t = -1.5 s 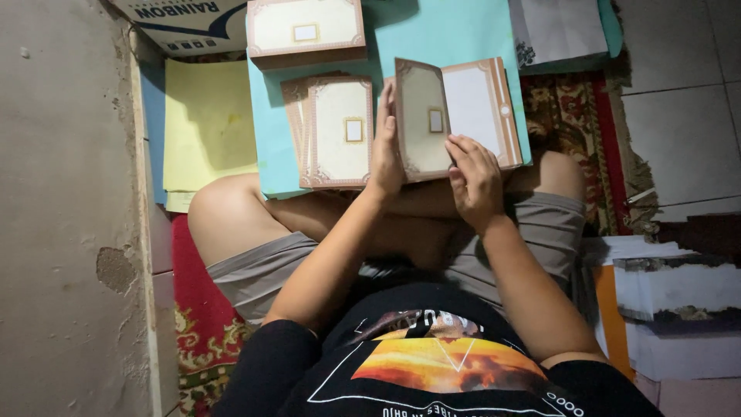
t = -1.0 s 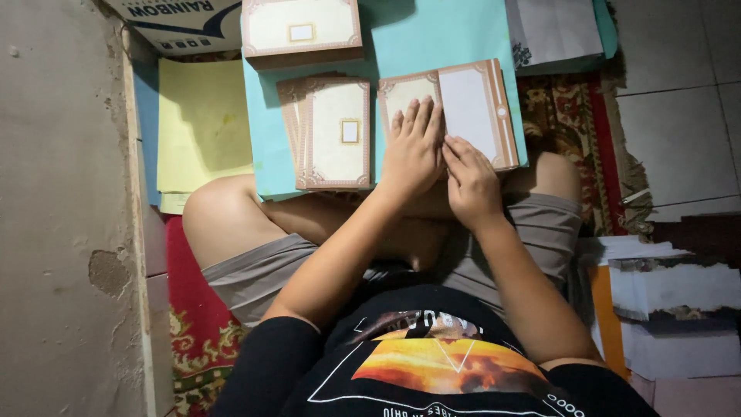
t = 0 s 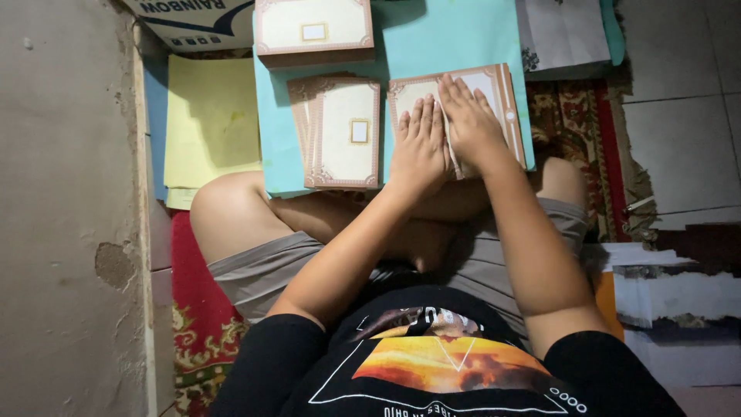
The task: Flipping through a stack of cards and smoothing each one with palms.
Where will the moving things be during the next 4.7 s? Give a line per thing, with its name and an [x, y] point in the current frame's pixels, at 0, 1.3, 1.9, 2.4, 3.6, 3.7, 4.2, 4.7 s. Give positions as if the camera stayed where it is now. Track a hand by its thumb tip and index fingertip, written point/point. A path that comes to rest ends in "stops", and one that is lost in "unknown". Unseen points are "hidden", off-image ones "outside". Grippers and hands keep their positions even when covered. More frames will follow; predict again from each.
left hand: [446, 143]/[434, 107] [443, 113]/[426, 79] [437, 122]/[419, 88] [434, 123]/[421, 89] [444, 123]/[431, 85] [446, 119]/[437, 82] [441, 121]/[426, 87] [437, 125]/[426, 90]
right hand: [457, 118]/[441, 81] [454, 153]/[448, 117] [438, 118]/[442, 77] [452, 146]/[435, 109] [461, 169]/[446, 129] [460, 170]/[449, 135] [457, 150]/[450, 116] [448, 136]/[446, 101]

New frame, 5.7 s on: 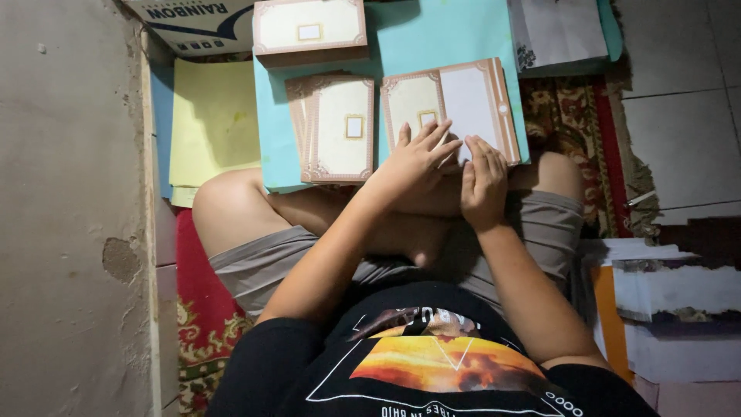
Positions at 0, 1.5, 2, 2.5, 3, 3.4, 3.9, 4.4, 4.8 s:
cream card with ornate brown border: [413, 123] [332, 121] stops
cream card with ornate brown border: hidden [445, 121] [448, 119] [440, 111] [435, 114] [416, 120] stops
left hand: [437, 174]/[457, 141] [450, 160]/[453, 124] [452, 160]/[448, 122] [440, 133]/[446, 132] [426, 128]/[442, 119] [402, 144]/[384, 90] [437, 131]/[426, 94] [435, 125]/[423, 92] [439, 115]/[434, 73]
right hand: [467, 162]/[465, 138] [493, 152]/[502, 129] [507, 143]/[519, 122] [449, 165]/[448, 140] [450, 178]/[456, 145] [439, 169]/[438, 143] [453, 162]/[441, 126] [454, 134]/[439, 98] [455, 165]/[449, 136]

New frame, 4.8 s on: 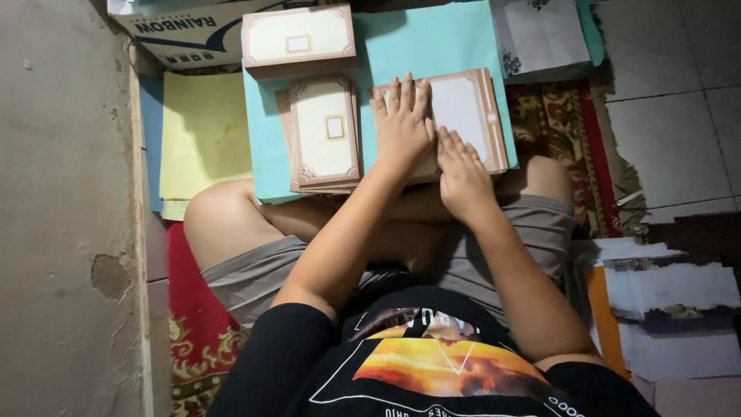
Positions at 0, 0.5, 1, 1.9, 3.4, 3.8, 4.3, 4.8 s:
right hand: [446, 170]/[439, 141] [440, 142]/[433, 109] [435, 131]/[429, 101] [432, 125]/[429, 99] [435, 123]/[422, 90] [449, 172]/[434, 139] [428, 118]/[426, 86] [444, 163]/[437, 126]

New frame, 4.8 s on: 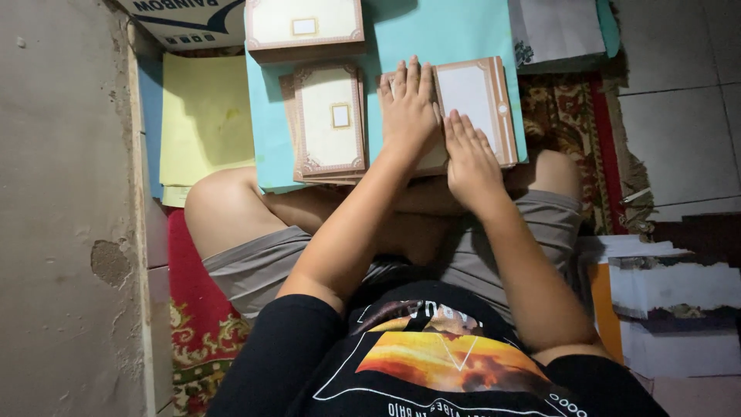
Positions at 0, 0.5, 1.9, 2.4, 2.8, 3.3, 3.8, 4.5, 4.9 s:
cream card with ornate brown border: [410, 120] [409, 119] [416, 121] [416, 121] [337, 125] stops
left hand: [435, 101]/[423, 64] [438, 96]/[430, 60] [454, 161]/[460, 130] [439, 163]/[459, 137] [364, 171]/[379, 149] [447, 149]/[449, 109] [448, 145]/[445, 107] [441, 127]/[450, 113] [441, 128]/[452, 110]
right hand: [455, 156]/[449, 117] [448, 119]/[442, 85] [470, 156]/[468, 126] [473, 159]/[470, 127] [474, 155]/[470, 127] [461, 158]/[464, 133] [503, 144]/[515, 123] [444, 177]/[450, 147] [485, 189]/[507, 143]

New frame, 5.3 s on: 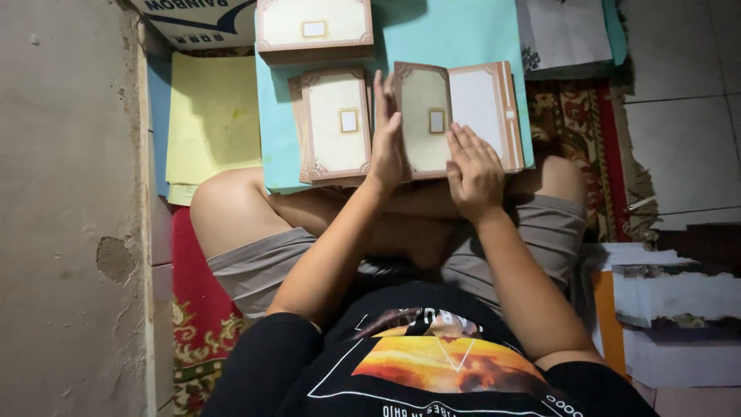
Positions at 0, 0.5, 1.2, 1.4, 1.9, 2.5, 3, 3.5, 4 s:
left hand: [403, 120]/[382, 70] [443, 117]/[435, 81] [443, 117]/[426, 84] [436, 115]/[428, 83] [441, 108]/[442, 72] [440, 103]/[429, 71] [439, 102]/[428, 71] [438, 108]/[429, 70] [438, 95]/[443, 58]
right hand: [449, 161]/[448, 131] [457, 168]/[447, 134] [460, 166]/[447, 123] [455, 116]/[438, 80] [452, 175]/[448, 148] [448, 124]/[448, 90] [449, 123]/[449, 90] [454, 166]/[447, 127] [450, 172]/[446, 153]

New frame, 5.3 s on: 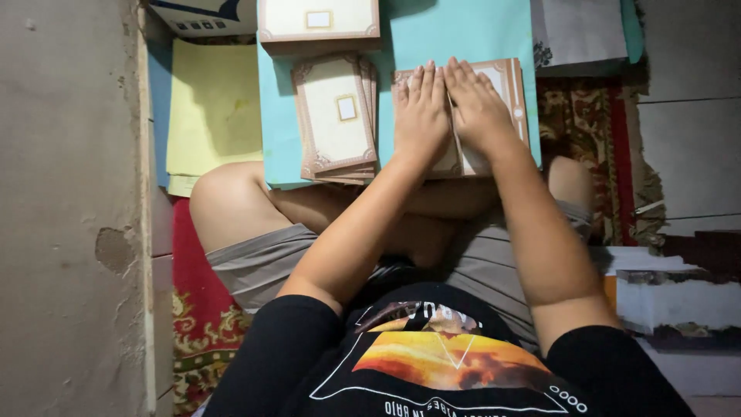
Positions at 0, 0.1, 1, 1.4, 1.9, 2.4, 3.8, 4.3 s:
cream card with ornate brown border: [424, 122] [426, 122] [432, 117] [434, 116] [349, 117] [339, 118] stops
left hand: [446, 106]/[436, 70] [446, 105]/[436, 70] [454, 180]/[469, 138] [451, 169]/[469, 143] [376, 160]/[387, 134] [468, 144]/[473, 113] [442, 112]/[458, 95] [441, 113]/[455, 97]
right hand: [461, 102]/[445, 66] [464, 114]/[449, 76] [482, 163]/[485, 132] [482, 163]/[485, 133] [484, 162]/[486, 132] [480, 164]/[482, 136] [459, 169]/[468, 142] [456, 170]/[469, 144]

